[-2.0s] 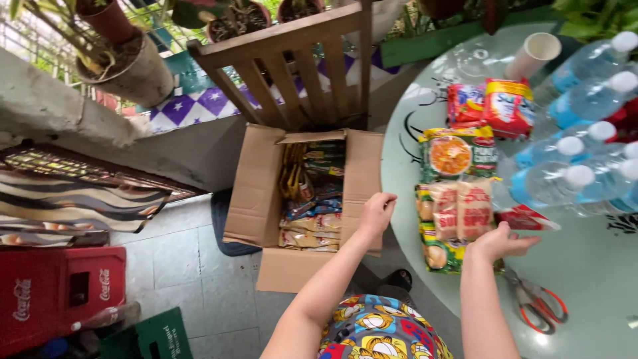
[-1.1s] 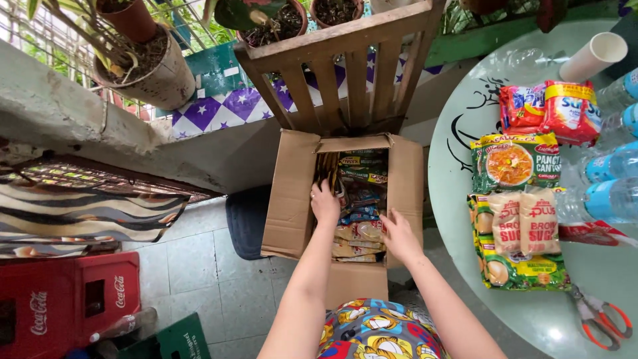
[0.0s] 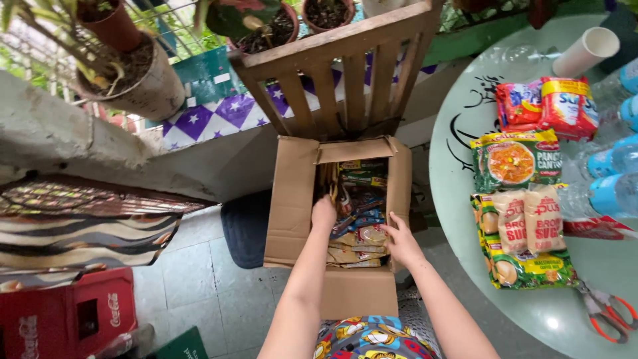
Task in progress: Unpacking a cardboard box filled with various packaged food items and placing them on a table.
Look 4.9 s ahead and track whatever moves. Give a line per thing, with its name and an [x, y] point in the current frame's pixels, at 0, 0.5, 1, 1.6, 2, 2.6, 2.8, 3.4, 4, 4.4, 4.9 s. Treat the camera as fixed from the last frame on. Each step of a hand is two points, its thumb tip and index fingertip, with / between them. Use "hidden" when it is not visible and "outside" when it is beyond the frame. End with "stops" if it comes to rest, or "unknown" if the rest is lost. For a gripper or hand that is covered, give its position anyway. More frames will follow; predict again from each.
yellow Energen sachets: [328, 184] [336, 211] [389, 217] [410, 231] [426, 240] [498, 270] [532, 297] [611, 312] [590, 288] [613, 291] [613, 291]
orange-handled scissors: [604, 310] [604, 310] [604, 310] [604, 310] [604, 310] [604, 310] [618, 333] outside outside stops
left hand: [330, 201]/[329, 201] [337, 226]/[335, 216] [377, 251]/[374, 227] [392, 231]/[377, 197] [425, 245]/[396, 200] [496, 266]/[495, 252] [526, 279]/[528, 278] [612, 302]/[594, 287] [582, 285]/[572, 280] [535, 251]/[551, 250] [407, 232]/[397, 221]
right hand: [386, 245]/[380, 226] [383, 229]/[382, 220] [419, 210]/[404, 204] [445, 224]/[418, 211] [454, 227]/[426, 216] [560, 256]/[537, 235] [590, 282]/[592, 278] outside [599, 282]/[616, 266] [580, 255]/[566, 257] [415, 253]/[414, 229]

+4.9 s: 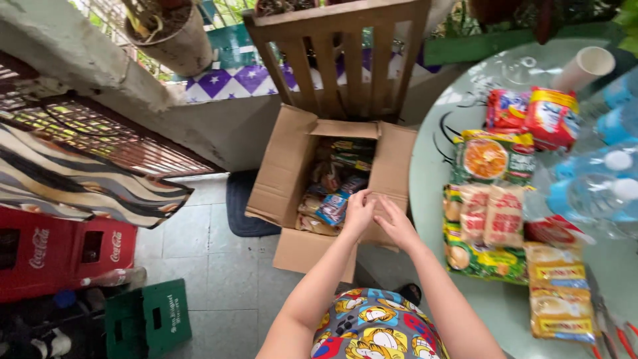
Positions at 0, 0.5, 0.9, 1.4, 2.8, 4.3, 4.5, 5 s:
green Pancit Canton noodle pack: [351, 162] [351, 162] [351, 162] [357, 162] [357, 172] [451, 190] [448, 189] [493, 155]
green Pancit Canton noodle pack: [352, 149] [352, 149] [358, 154] [364, 159] [361, 187] [460, 202] [474, 214] [494, 211]
left hand: [374, 201]/[368, 190] [346, 179]/[338, 158] [346, 165]/[353, 147] [350, 166]/[354, 160] [343, 202]/[347, 188] [433, 207]/[433, 190] [432, 203]/[436, 192] [465, 175]/[461, 167]
right hand: [375, 218]/[380, 197] [361, 212]/[374, 188] [364, 205]/[377, 181] [364, 202]/[374, 180] [387, 193]/[383, 187] [468, 220]/[488, 198] [465, 226]/[511, 203] [508, 216]/[524, 202]

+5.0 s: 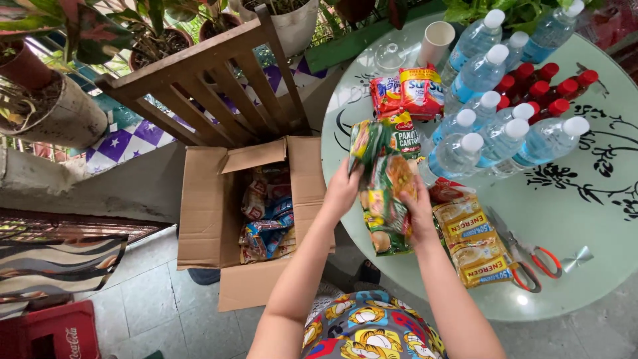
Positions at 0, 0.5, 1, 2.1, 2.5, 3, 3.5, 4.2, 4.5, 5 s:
open cardboard box: [257, 217] [257, 217] [257, 217] [257, 217] [251, 223] [249, 233] [261, 234] [250, 230] stops
green Pancit Canton noodle pack: [369, 145] [387, 134] [364, 146] stops
green Pancit Canton noodle pack: [393, 191] [399, 194] [382, 148] [399, 134] stops
green Pancit Canton noodle pack: hidden hidden hidden hidden hidden [270, 207] [270, 207] [269, 194] [276, 207] [248, 210]
green Pancit Canton noodle pack: hidden hidden hidden hidden hidden [266, 195] [266, 195] [273, 187] [280, 197] [246, 203]
left hand: [359, 168]/[356, 161] [384, 158]/[392, 137] [355, 180]/[337, 167] [305, 205]/[283, 190] [295, 239]/[295, 233] [272, 274]/[267, 271] [261, 230]/[255, 219] [295, 197]/[267, 191] [290, 212]/[264, 201] [253, 222]/[224, 203]
right hand: [401, 193]/[417, 174] [418, 193]/[416, 174] [392, 165]/[418, 146] [322, 179]/[321, 162] [294, 204]/[289, 194] [284, 195]/[278, 167] [308, 181]/[302, 172] [300, 186]/[295, 174] [302, 187]/[294, 175] [273, 199]/[276, 190]

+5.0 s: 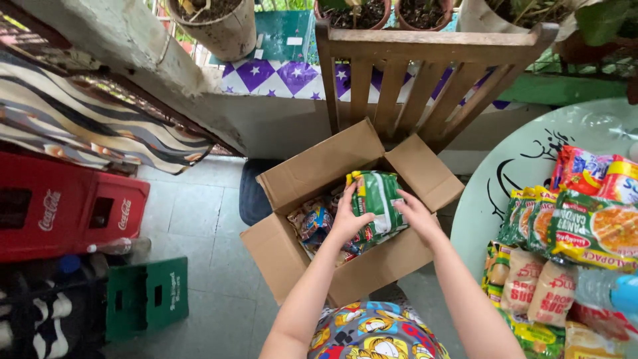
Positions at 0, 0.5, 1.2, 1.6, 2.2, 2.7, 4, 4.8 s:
green Pancit Canton noodle pack: [376, 204] [411, 200] [480, 206] [570, 200] [596, 219] [580, 222] stops
green Pancit Canton noodle pack: [391, 204] [416, 231] [549, 251] outside outside outside [637, 233] [637, 233]
Great Taste White coffee sachets: [350, 192] [350, 192] [350, 192] [350, 192] [350, 192] [350, 192] [359, 192] [373, 201]
left hand: [373, 218]/[354, 183] [408, 241]/[405, 202] [457, 216]/[448, 199] [538, 195]/[526, 175] [597, 214]/[579, 184] [611, 218]/[587, 168] [379, 198]/[376, 188] [364, 215]/[363, 207]
right hand: [398, 204]/[398, 193] [433, 213]/[417, 201] [516, 244]/[529, 232] outside outside outside [422, 211]/[426, 194] [396, 228]/[408, 210]

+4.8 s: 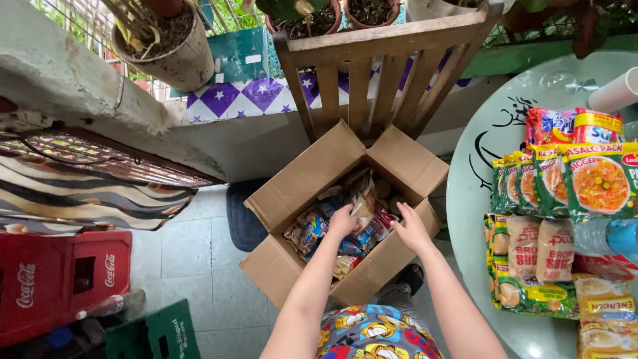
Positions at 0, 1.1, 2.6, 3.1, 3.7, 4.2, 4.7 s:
Great Taste White coffee sachets: [363, 199] [405, 196] [410, 169] [432, 193] [601, 282] outside outside
left hand: [358, 216]/[354, 208] [338, 189]/[344, 191] [420, 211]/[399, 174] [423, 192]/[421, 176] [592, 283]/[573, 257] [595, 326]/[571, 289] [605, 331]/[611, 311]
right hand: [392, 222]/[399, 202] [414, 199]/[430, 181] [409, 215]/[408, 197] [439, 236]/[458, 201] [620, 302]/[628, 279] outside outside

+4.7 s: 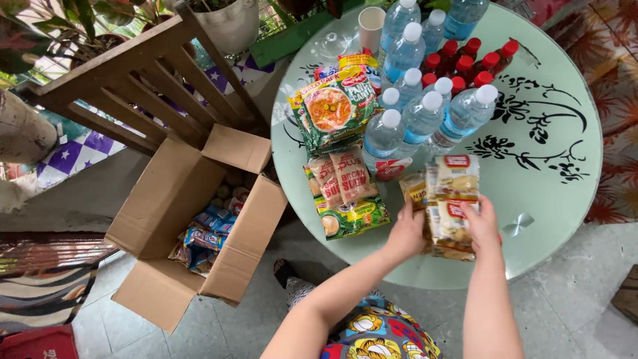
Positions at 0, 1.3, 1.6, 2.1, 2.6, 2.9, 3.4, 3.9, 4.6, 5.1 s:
Great Taste White coffee sachets: [454, 204] [418, 214] stops
blue sachet strip: [207, 231] [207, 231] [207, 231] [207, 231] [207, 231] [218, 238] [193, 214] [181, 177] [156, 202] [174, 188]
left hand: [424, 236]/[421, 217] [361, 201]/[359, 191] [290, 209]/[283, 193] [220, 224]/[210, 210] [206, 246]/[206, 239] [206, 246]/[206, 236] [179, 227]/[176, 224] [172, 227]/[176, 213] [152, 211]/[153, 201] [172, 211]/[177, 205]
right hand: [463, 203]/[469, 194] [362, 193]/[363, 182] [292, 209]/[290, 191] [231, 229]/[231, 205] [251, 245]/[245, 223] [251, 244]/[245, 223] [222, 231]/[223, 225] [178, 202]/[179, 186] [175, 216]/[181, 174] [173, 196]/[179, 181]

